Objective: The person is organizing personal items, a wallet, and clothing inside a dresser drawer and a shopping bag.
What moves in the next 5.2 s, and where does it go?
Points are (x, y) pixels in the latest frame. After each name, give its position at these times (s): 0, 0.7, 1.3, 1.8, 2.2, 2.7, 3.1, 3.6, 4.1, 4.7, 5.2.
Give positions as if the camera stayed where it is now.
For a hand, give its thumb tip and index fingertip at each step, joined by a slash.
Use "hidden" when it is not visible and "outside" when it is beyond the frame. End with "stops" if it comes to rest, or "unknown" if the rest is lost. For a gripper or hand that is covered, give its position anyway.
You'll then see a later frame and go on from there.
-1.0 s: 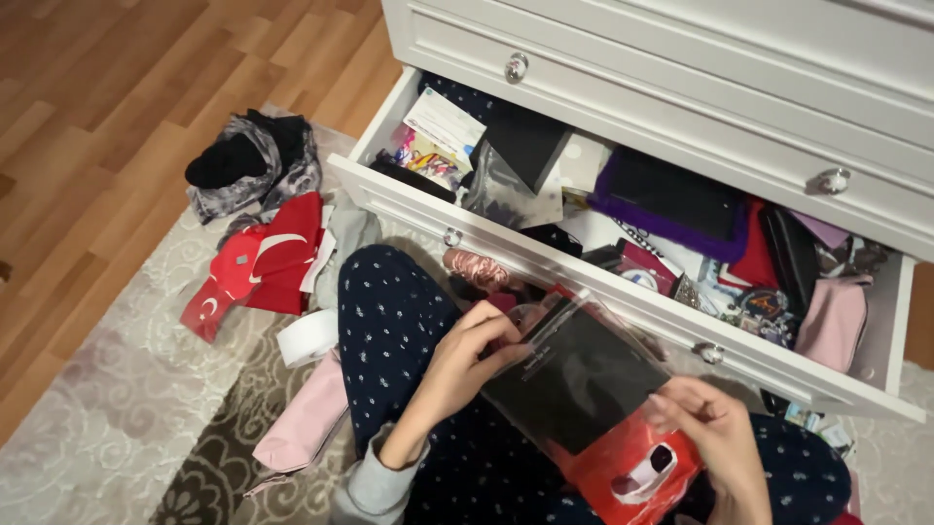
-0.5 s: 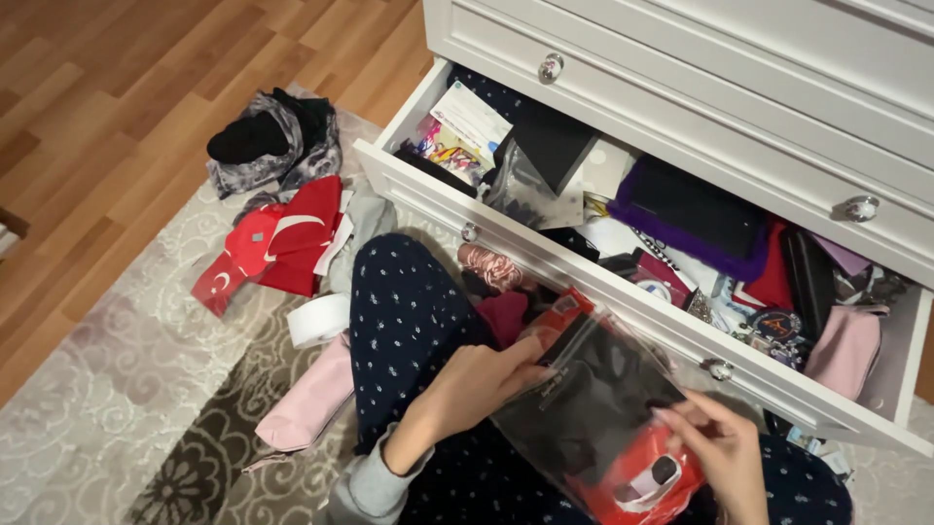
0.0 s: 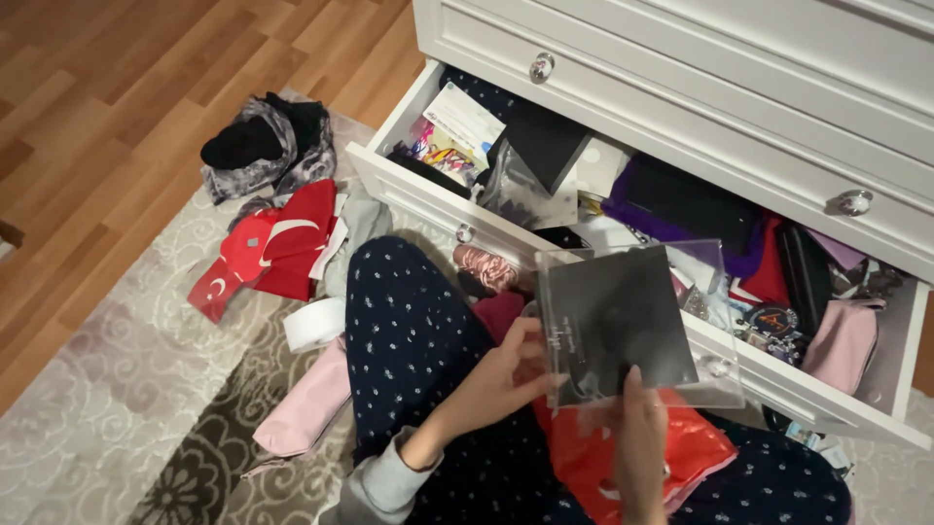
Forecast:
black card in clear plastic sleeve: (623, 322) (624, 351) (607, 322) (611, 347) (593, 337) (597, 341) (619, 344) (559, 365) (525, 364) (525, 370) (484, 505)
left hand: (558, 374)/(550, 333) (539, 363)/(541, 351) (540, 356)/(535, 349) (530, 357)/(523, 355) (518, 355)/(507, 351) (513, 349)/(505, 344) (526, 360)/(518, 352) (539, 363)/(527, 370) (562, 427)/(547, 389) (548, 487)/(518, 433) (517, 518)/(515, 465)
right hand: (637, 370)/(604, 385) (565, 403)/(567, 434) (613, 389)/(586, 417) (729, 381)/(681, 388) (697, 367)/(674, 390) (678, 387)/(665, 400) (710, 408)/(693, 421) (601, 383)/(660, 360) (587, 440)/(587, 413) (593, 486)/(577, 426) (534, 513)/(538, 494)

